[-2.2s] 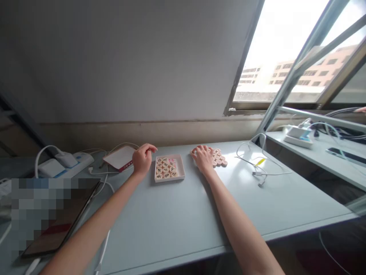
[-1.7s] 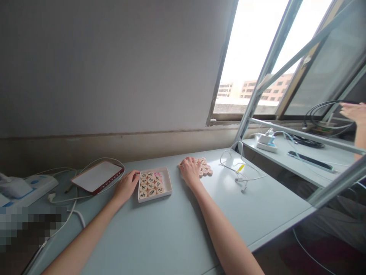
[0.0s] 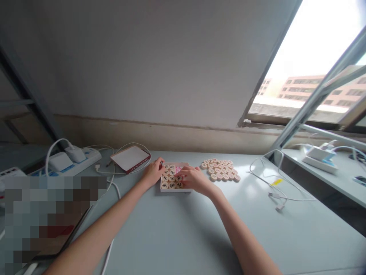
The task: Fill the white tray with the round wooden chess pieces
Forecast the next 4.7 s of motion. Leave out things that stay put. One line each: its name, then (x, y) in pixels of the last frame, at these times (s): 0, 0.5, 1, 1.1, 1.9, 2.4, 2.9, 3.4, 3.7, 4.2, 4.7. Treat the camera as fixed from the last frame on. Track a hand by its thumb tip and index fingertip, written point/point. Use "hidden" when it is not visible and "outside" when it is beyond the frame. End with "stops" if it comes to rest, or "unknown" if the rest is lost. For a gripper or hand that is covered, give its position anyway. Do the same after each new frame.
white square tray: (176, 178) (177, 179) (175, 180) (176, 179) (175, 180) (175, 180) (176, 188) stops
round wooden chess piece: hidden hidden hidden hidden hidden (170, 187) (170, 187) (170, 187) (170, 187) (170, 187) (184, 171)
round wooden chess piece: hidden hidden hidden hidden hidden (173, 168) (175, 173) (183, 166) (198, 162) hidden hidden
round wooden chess piece: (179, 185) (179, 185) (177, 185) (179, 185) (180, 182) (209, 171) hidden hidden hidden hidden hidden
round wooden chess piece: (180, 178) (204, 169) hidden hidden hidden hidden hidden hidden hidden hidden hidden
left hand: (164, 166)/(165, 163) (164, 167)/(165, 163) (164, 167)/(165, 164) (163, 167)/(165, 164) (164, 167)/(165, 164) (164, 167)/(165, 164) (166, 169)/(167, 171) stops
right hand: (183, 181)/(177, 177) (201, 169)/(201, 167) (182, 185)/(175, 186) (184, 186)/(176, 187) (182, 187)/(179, 180) (208, 178)/(208, 170) (178, 180)/(173, 172) (183, 169)/(183, 163) (198, 162)/(199, 160) (184, 180)/(177, 173) (187, 168)/(187, 164)

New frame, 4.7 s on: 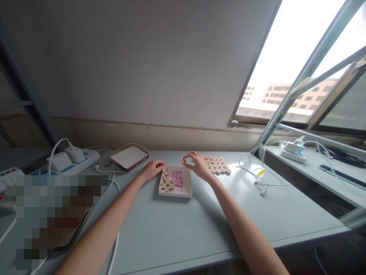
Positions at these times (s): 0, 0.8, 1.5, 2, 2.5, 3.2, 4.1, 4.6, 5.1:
round wooden chess piece: (170, 189) (170, 189) (170, 189) (170, 189) (170, 189) (170, 189) (169, 188) (201, 169) hidden
round wooden chess piece: (170, 183) (172, 181) (199, 164) (199, 164) (202, 163) hidden hidden hidden hidden
right hand: (184, 164)/(184, 160) (174, 184)/(172, 179) (198, 166)/(196, 164) (196, 165)/(196, 163) (196, 163)/(197, 163) (180, 189)/(175, 180) (171, 194)/(166, 187) (199, 177)/(196, 171) (194, 171)/(192, 167)

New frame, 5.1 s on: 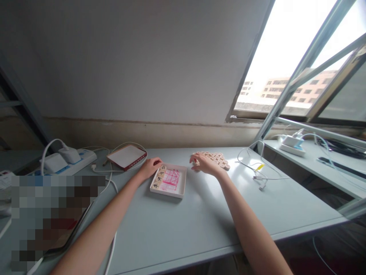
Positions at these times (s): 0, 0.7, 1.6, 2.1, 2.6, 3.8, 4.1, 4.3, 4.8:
white square tray: (169, 181) (171, 188) (171, 187) (171, 187) (171, 187) (169, 191) stops
round wooden chess piece: (161, 174) (161, 174) (161, 174) (161, 174) (161, 174) (163, 181) (177, 169) (194, 160) hidden
round wooden chess piece: (163, 169) (168, 175) (182, 163) (187, 163) hidden hidden hidden hidden hidden
left hand: (163, 163)/(163, 167) (163, 168)/(164, 171) (164, 168)/(164, 172) (164, 168)/(163, 172) (164, 167)/(162, 172) (163, 170)/(162, 172) stops
right hand: (193, 167)/(191, 164) (168, 178)/(168, 171) (184, 164)/(183, 163) (186, 164)/(184, 162) (184, 165)/(179, 165) (166, 183)/(160, 178) (174, 172)/(173, 169) (188, 161)/(188, 159) (173, 185)/(166, 180)

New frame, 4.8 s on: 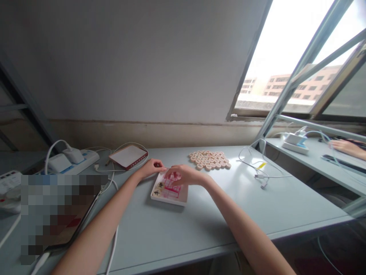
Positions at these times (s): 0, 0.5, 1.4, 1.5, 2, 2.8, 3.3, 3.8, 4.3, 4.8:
white square tray: (170, 189) (169, 189) (170, 188) (169, 188) (169, 188) (171, 186) (172, 186) (171, 172) (171, 173) (175, 177)
folded plastic sheet with pink grid: (171, 187) (171, 187) (171, 187) (171, 187) (171, 187) (170, 186) (173, 184) (203, 185) (202, 185) (188, 164)
round wooden chess piece: (156, 193) (156, 193) (158, 192) (163, 184) (195, 165) hidden hidden hidden hidden hidden
round wooden chess piece: (161, 186) (166, 178) hidden hidden hidden hidden hidden hidden hidden hidden
left hand: (166, 169)/(163, 171) (165, 169)/(163, 171) (166, 169)/(163, 171) (166, 169)/(163, 171) (166, 169)/(164, 171) (166, 169)/(163, 171) (166, 169)/(162, 171) (160, 159)/(158, 161) (156, 154)/(158, 158) (166, 163)/(166, 165)
right hand: (174, 184)/(167, 178) (165, 184)/(164, 177) (161, 195)/(157, 189) (168, 187)/(165, 180) (197, 168)/(192, 164) (175, 180)/(175, 175) (176, 177)/(176, 175) (200, 176)/(195, 171) (195, 177)/(193, 170) (190, 156)/(191, 156)

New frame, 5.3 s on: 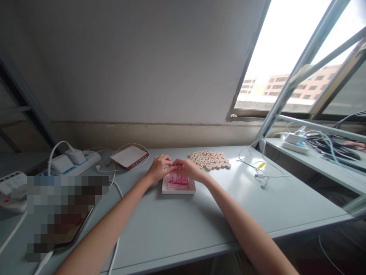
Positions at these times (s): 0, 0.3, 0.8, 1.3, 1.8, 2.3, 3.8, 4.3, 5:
left hand: (176, 166)/(172, 170) (175, 169)/(172, 169) (172, 172)/(171, 170) (174, 172)/(175, 161) (173, 175)/(175, 166) (169, 163)/(175, 163) (175, 176)/(176, 167) (177, 177)/(176, 170) (179, 173)/(177, 167)
right hand: (175, 170)/(173, 168) (184, 168)/(179, 165) (184, 169)/(179, 167) (196, 170)/(193, 166) (180, 168)/(180, 165) (174, 172)/(172, 169) (180, 169)/(181, 164) (179, 171)/(177, 167) (197, 162)/(196, 158)

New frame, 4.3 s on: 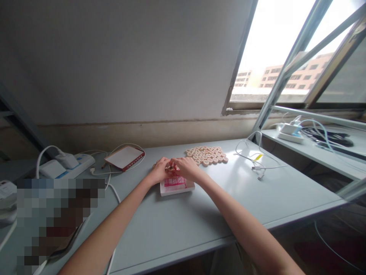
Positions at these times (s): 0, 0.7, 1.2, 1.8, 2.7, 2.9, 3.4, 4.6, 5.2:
left hand: (174, 175)/(173, 168) (175, 170)/(173, 165) (173, 168)/(173, 165) (173, 167)/(173, 164) (173, 168)/(173, 165) (173, 168)/(173, 165) (173, 165)/(173, 165) (169, 165)/(173, 166) (170, 172)/(173, 162)
right hand: (176, 168)/(174, 165) (194, 158)/(193, 154) (187, 159)/(189, 158) (178, 169)/(176, 165) (187, 162)/(187, 160) (184, 169)/(184, 166) (186, 162)/(186, 162) (170, 174)/(169, 170) (190, 156)/(189, 152)

